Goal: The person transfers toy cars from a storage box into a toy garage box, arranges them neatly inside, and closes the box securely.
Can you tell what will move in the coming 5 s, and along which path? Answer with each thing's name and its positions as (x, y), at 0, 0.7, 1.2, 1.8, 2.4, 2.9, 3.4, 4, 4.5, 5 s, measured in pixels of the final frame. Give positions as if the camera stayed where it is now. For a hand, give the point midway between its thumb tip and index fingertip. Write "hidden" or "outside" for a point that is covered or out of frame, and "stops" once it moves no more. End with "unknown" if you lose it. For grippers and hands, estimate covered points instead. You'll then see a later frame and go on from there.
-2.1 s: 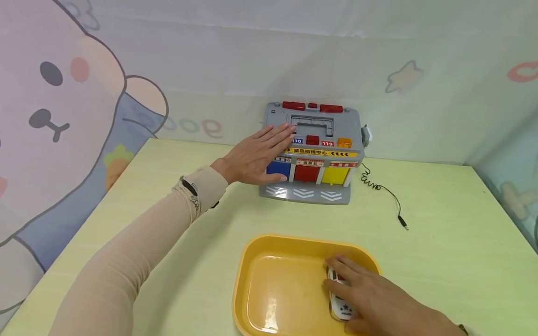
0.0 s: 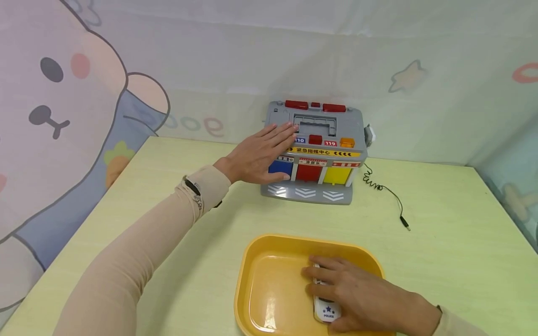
white toy police car: (325, 295) (325, 294) (323, 289) (328, 273) (337, 253) (336, 253) (335, 250) (342, 223) stops
right hand: (305, 304) (303, 303) (305, 293) (310, 280) (320, 255) (319, 256) (319, 252) (325, 225) stops

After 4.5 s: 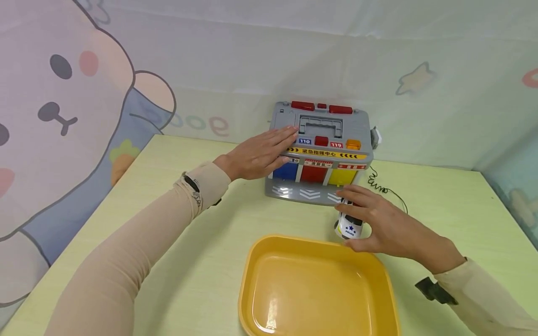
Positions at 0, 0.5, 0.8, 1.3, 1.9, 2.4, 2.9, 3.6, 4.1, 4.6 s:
white toy police car: (350, 221) (346, 221) (347, 220) (344, 219) (340, 217) (334, 217) (330, 216) (320, 218) (310, 220) (307, 216)
right hand: (333, 223) (328, 223) (328, 222) (327, 221) (323, 217) (319, 217) (315, 216) (304, 220) (296, 222) (292, 219)

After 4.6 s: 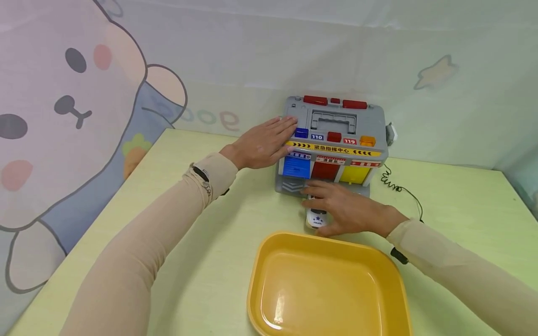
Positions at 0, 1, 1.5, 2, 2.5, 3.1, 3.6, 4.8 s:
white toy police car: (317, 214) (304, 208) (298, 204) (293, 200) (291, 197) (291, 191) (289, 189) (289, 182)
right hand: (302, 216) (292, 211) (286, 207) (283, 203) (282, 200) (282, 199) (289, 198) (288, 204)

